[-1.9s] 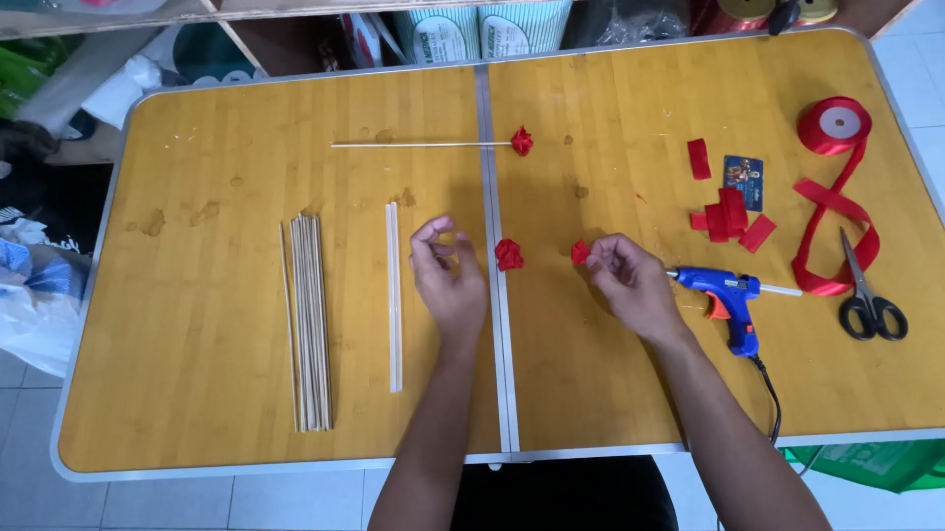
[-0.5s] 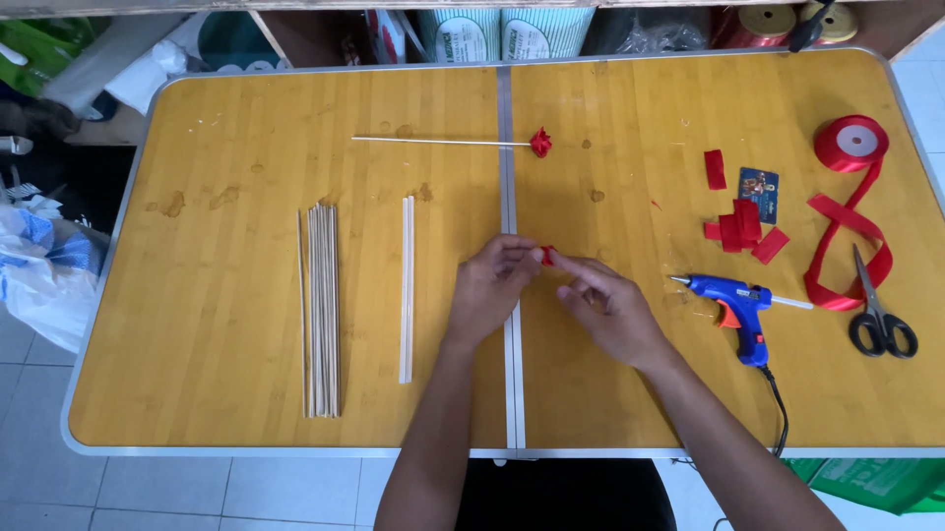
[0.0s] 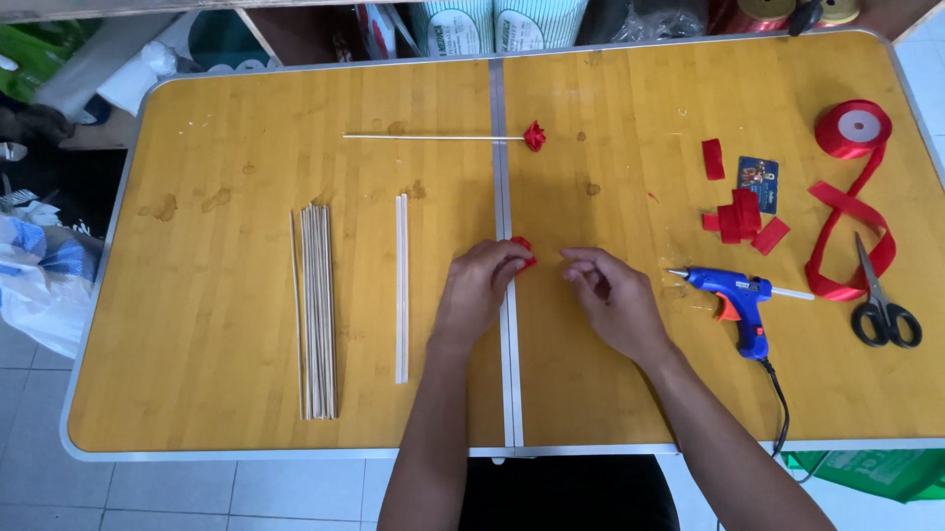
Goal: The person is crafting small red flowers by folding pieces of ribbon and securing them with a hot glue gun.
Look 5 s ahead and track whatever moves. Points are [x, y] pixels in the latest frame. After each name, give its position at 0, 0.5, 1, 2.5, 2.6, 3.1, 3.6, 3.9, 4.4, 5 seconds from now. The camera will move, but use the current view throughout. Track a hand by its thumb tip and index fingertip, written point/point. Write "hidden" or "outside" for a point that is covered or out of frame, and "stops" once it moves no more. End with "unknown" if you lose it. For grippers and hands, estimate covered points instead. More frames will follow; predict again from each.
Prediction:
red ribbon piece: [769, 236] [769, 236] [769, 236] [769, 236] [769, 236] [769, 236] [769, 236] [771, 234] [773, 210] [576, 256]
left hand: [521, 261]/[533, 252] [519, 266]/[513, 233] [527, 261]/[517, 240] [460, 228]/[453, 217] [459, 227]/[456, 214] [430, 238]/[436, 196] [462, 232]/[470, 244] [523, 243]/[509, 233] [564, 271]/[566, 254] [571, 267]/[568, 249]
right hand: [570, 277]/[561, 255] [544, 290]/[539, 269] [544, 278]/[544, 270] [565, 252]/[571, 247] [610, 247]/[611, 240] [796, 211]/[779, 206] [789, 226]/[797, 217] [782, 231]/[779, 226] [789, 209]/[809, 197] [578, 269]/[588, 237]

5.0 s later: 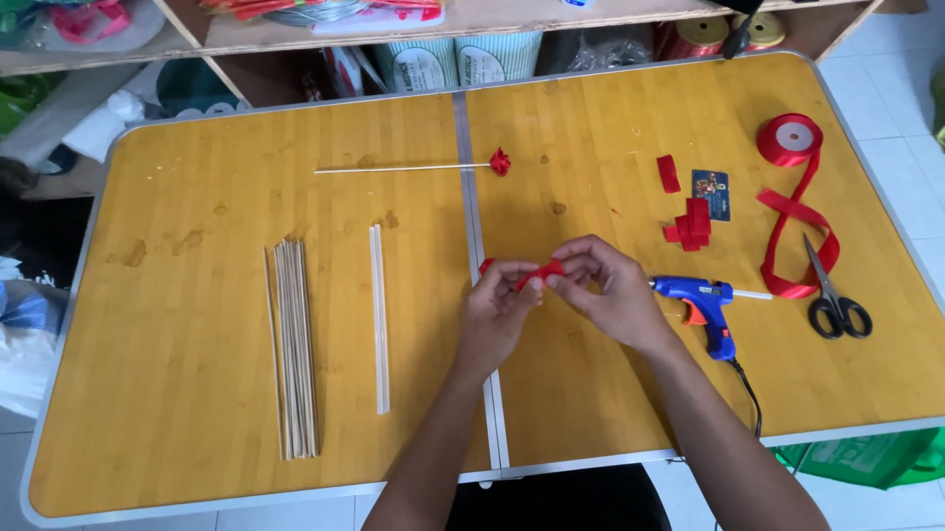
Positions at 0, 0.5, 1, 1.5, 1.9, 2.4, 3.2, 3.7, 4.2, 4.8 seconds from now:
red ribbon piece: [542, 273] [541, 282] [576, 279] [677, 226] [670, 225] [661, 223] stops
red ribbon piece: [697, 217] [697, 217] [703, 218] [740, 194] [631, 232] [534, 254] [545, 255] [539, 249] stops
left hand: [538, 283]/[535, 266] [535, 285]/[535, 277] [572, 278]/[570, 270] [674, 207]/[666, 183] [621, 239]/[610, 223] [538, 256]/[533, 249] [559, 274]/[548, 258] [551, 263]/[540, 254] stops
right hand: [547, 285]/[553, 254] [687, 224]/[697, 215] [705, 228]/[710, 226] [743, 211]/[744, 187] [641, 247]/[637, 226] [550, 278]/[548, 261] [557, 273]/[563, 247] [558, 263]/[559, 252] stops

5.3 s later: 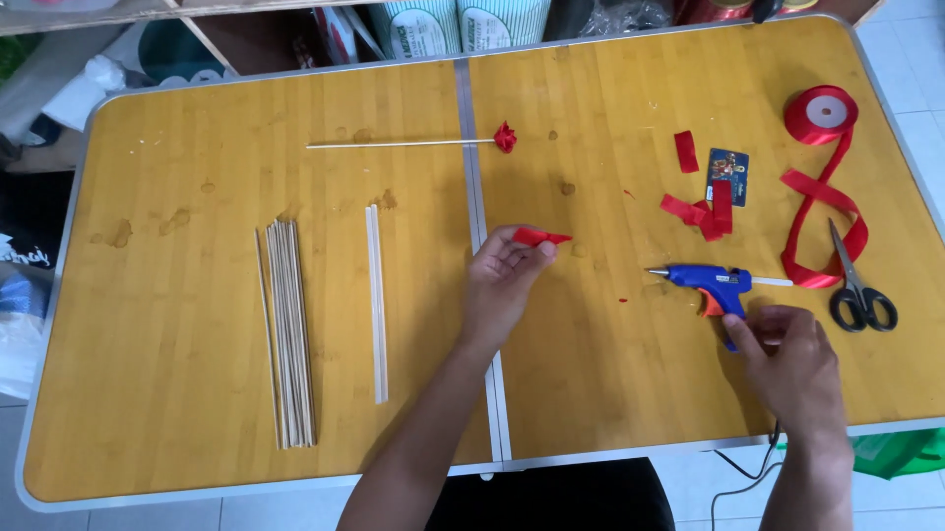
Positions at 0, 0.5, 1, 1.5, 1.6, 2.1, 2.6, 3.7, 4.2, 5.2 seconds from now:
blue hot glue gun: [721, 285] [743, 273] [740, 295] [676, 300] [673, 299] [666, 297] [664, 297] [649, 244] [639, 241] [633, 244]
red ribbon piece: [539, 237] [541, 240] [561, 257] [561, 260] [560, 262] [563, 264] [563, 263] [558, 259] [558, 259] [542, 250]
left hand: [550, 246]/[539, 238] [551, 250]/[543, 241] [570, 268]/[560, 255] [570, 273]/[566, 258] [571, 274]/[566, 260] [572, 276]/[570, 262] [572, 275]/[570, 261] [572, 273]/[564, 252] [572, 273]/[566, 248] [553, 263]/[527, 239]
right hand: [730, 320]/[761, 322] [750, 312]/[749, 302] [729, 316]/[708, 298] [669, 314]/[653, 323] [668, 314]/[652, 324] [662, 310]/[648, 331] [661, 311]/[669, 349] [574, 273]/[585, 257] [571, 258]/[580, 249] [563, 265]/[573, 256]

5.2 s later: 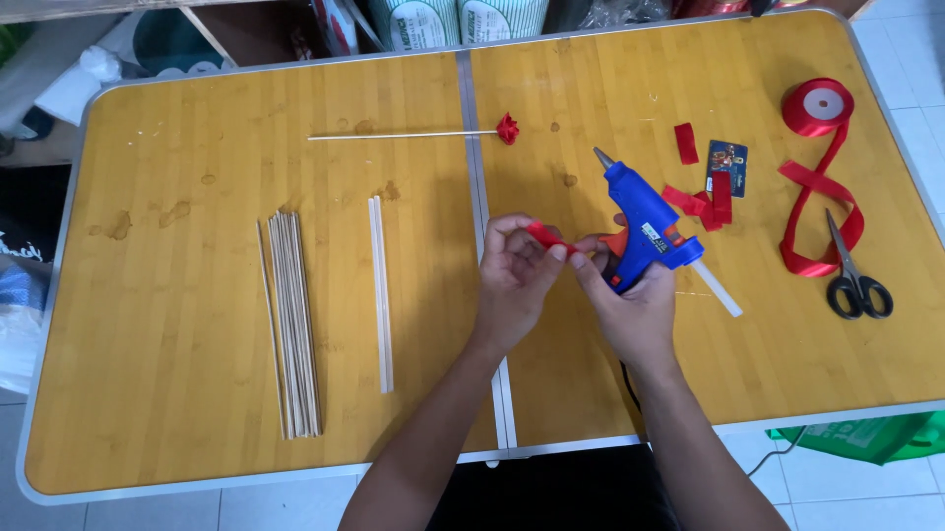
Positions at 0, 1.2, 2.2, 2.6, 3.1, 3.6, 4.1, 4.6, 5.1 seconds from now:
blue hot glue gun: [650, 221] [628, 256] [744, 253] [723, 291] [725, 304] stops
red ribbon piece: [548, 237] [532, 218] [526, 218] [535, 222] [553, 232] [570, 252] [573, 255] stops
left hand: [559, 250]/[532, 227] [546, 228]/[529, 215] [534, 227]/[522, 221] [541, 232]/[531, 225] [559, 243]/[552, 234] [583, 270]/[576, 250] [585, 277]/[577, 253] stops
right hand: [570, 252]/[579, 243] [621, 270]/[592, 293] [733, 265]/[707, 287] [727, 287]/[737, 312] [659, 272]/[664, 244] [603, 277]/[595, 281] [595, 279]/[598, 272] [593, 277]/[599, 261] [593, 278]/[603, 254]

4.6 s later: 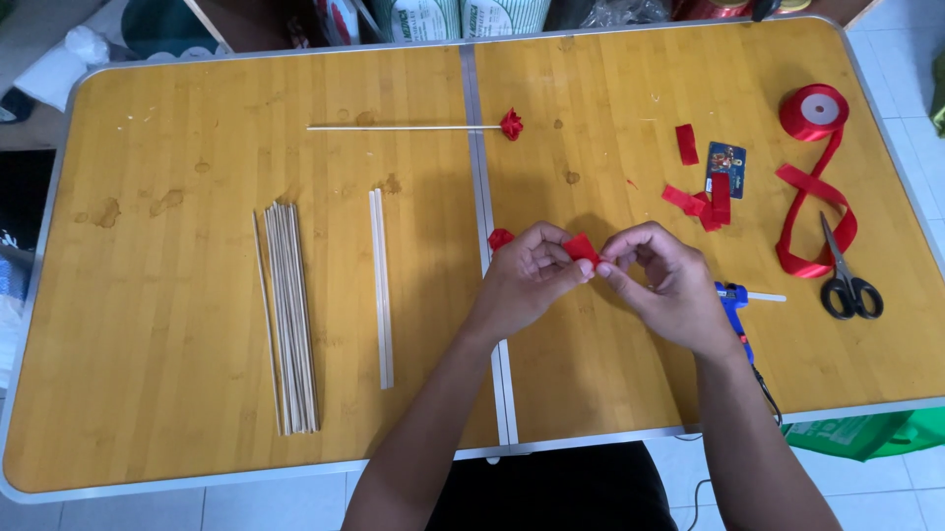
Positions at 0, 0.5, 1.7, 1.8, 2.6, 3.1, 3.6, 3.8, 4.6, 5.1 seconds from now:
red ribbon piece: [580, 249] [584, 251] [569, 227] [568, 225] [584, 231] [571, 227] [589, 238] [580, 241] [584, 255] [582, 256]
left hand: [593, 273]/[581, 250] [589, 272]/[583, 251] [576, 246]/[559, 232] [573, 243]/[558, 229] [582, 247]/[570, 233] [569, 242]/[555, 233] [586, 252]/[575, 223] [581, 248]/[568, 228] [574, 253]/[581, 243] [570, 253]/[575, 248]
right hand: [599, 272]/[605, 255] [598, 272]/[608, 250] [611, 249]/[613, 229] [614, 245]/[613, 230] [582, 250]/[594, 243] [595, 269]/[598, 231] [596, 253]/[602, 229] [590, 257]/[596, 233] [585, 254]/[590, 239] [587, 258]/[589, 241]

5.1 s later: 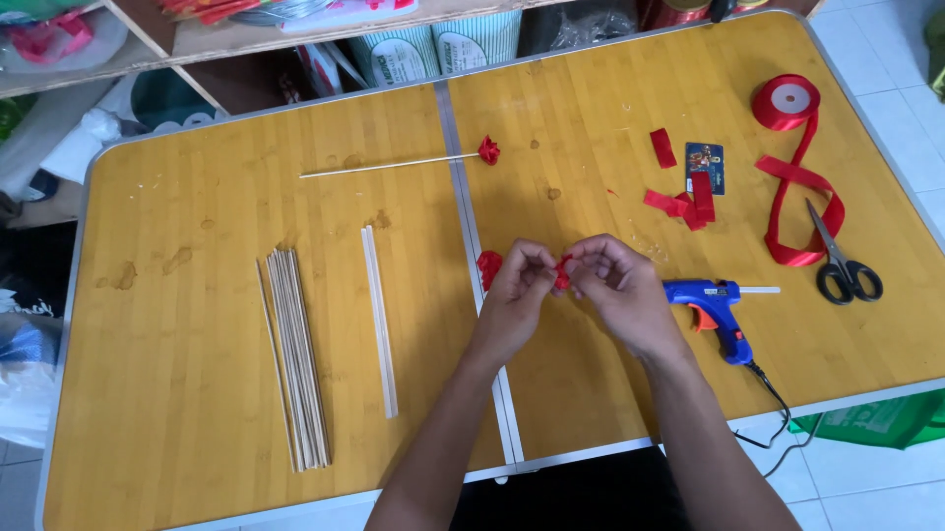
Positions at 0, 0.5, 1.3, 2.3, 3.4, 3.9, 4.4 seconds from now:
blue hot glue gun: [712, 298] [712, 298] [712, 298] [712, 298] [717, 295] [738, 272] [680, 284]
right hand: [569, 272]/[569, 256] [577, 259]/[569, 249] [565, 262]/[565, 247] [564, 251]/[564, 238] [721, 316]/[735, 313] [724, 310]/[727, 304] [677, 301]/[663, 292]

